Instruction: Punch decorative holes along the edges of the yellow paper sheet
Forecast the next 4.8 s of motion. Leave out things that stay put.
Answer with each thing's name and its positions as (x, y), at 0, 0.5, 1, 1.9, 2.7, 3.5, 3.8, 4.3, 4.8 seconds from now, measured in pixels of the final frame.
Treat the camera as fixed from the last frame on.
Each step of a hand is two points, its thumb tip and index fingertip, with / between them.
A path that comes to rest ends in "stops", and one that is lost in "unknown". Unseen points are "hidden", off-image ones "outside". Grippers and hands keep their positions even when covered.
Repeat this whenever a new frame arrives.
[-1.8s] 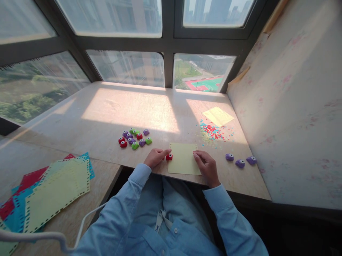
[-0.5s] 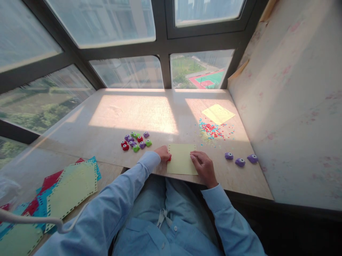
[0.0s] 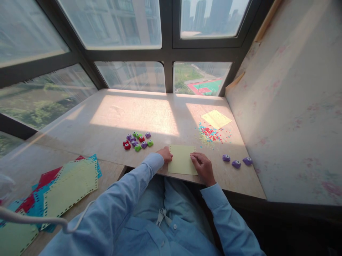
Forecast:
red craft punch: hidden hidden (169, 156) (167, 155) (166, 158) (157, 153) (165, 157) (197, 166) (203, 158)
left hand: (171, 158)/(169, 154) (172, 157)/(169, 155) (171, 156)/(167, 157) (167, 153)/(168, 156) (166, 160)/(168, 155) (159, 155)/(158, 153) (168, 158)/(165, 158) (191, 175)/(196, 169) (198, 168)/(192, 152)
right hand: (192, 157)/(190, 156) (192, 157)/(190, 157) (192, 157)/(190, 157) (190, 159)/(187, 159) (185, 162)/(184, 155) (195, 157)/(193, 154) (189, 169)/(187, 165) (193, 170)/(195, 163) (201, 160)/(200, 155)

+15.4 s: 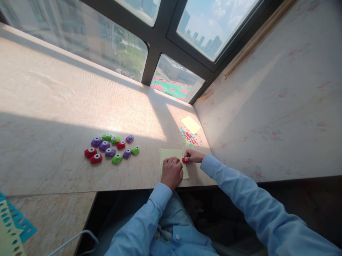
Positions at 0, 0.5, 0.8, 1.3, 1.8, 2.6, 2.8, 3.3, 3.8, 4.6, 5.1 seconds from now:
red craft punch: (185, 160) (185, 160) (184, 160) (185, 159) (187, 157) (193, 156) (195, 156) (199, 156) stops
left hand: (181, 169)/(183, 169) (181, 169)/(182, 169) (180, 168)/(181, 167) (180, 167)/(181, 167) (180, 166)/(181, 166) (180, 165)/(181, 165) (180, 165)/(181, 165) (180, 165)/(181, 166) (183, 165)/(181, 164) (180, 162)/(178, 164) (181, 162)/(179, 165)

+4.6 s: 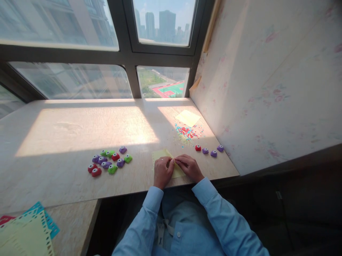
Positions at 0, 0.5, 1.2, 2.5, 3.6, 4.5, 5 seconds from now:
left hand: (172, 160)/(173, 163) (173, 160)/(174, 163) (174, 161)/(174, 164) (173, 160)/(174, 164) (168, 168)/(170, 173) (147, 171)/(149, 163) (152, 172)/(155, 164)
right hand: (177, 161)/(174, 161) (177, 161)/(175, 163) (177, 161)/(177, 163) (196, 132)/(197, 132) (183, 167)/(181, 163) stops

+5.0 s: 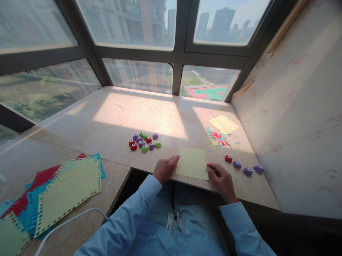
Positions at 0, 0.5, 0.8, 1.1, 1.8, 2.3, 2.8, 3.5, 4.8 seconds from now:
green craft punch: (158, 145) (158, 145) (158, 145) (158, 145) (158, 145) (158, 145) (158, 145) (158, 145) (174, 159)
left hand: (175, 163)/(179, 157) (174, 162)/(178, 156) (175, 162)/(179, 158) (172, 159)/(174, 154) (175, 161)/(179, 157) (176, 155)/(171, 154) (190, 166)/(183, 165) (171, 161)/(168, 159) (173, 162)/(177, 155)
right hand: (209, 168)/(207, 166) (209, 168)/(207, 166) (209, 168)/(207, 166) (210, 168)/(207, 166) (209, 168)/(207, 166) (217, 168)/(216, 166) (188, 169)/(185, 166) (225, 140)/(223, 141) (217, 175)/(215, 170)

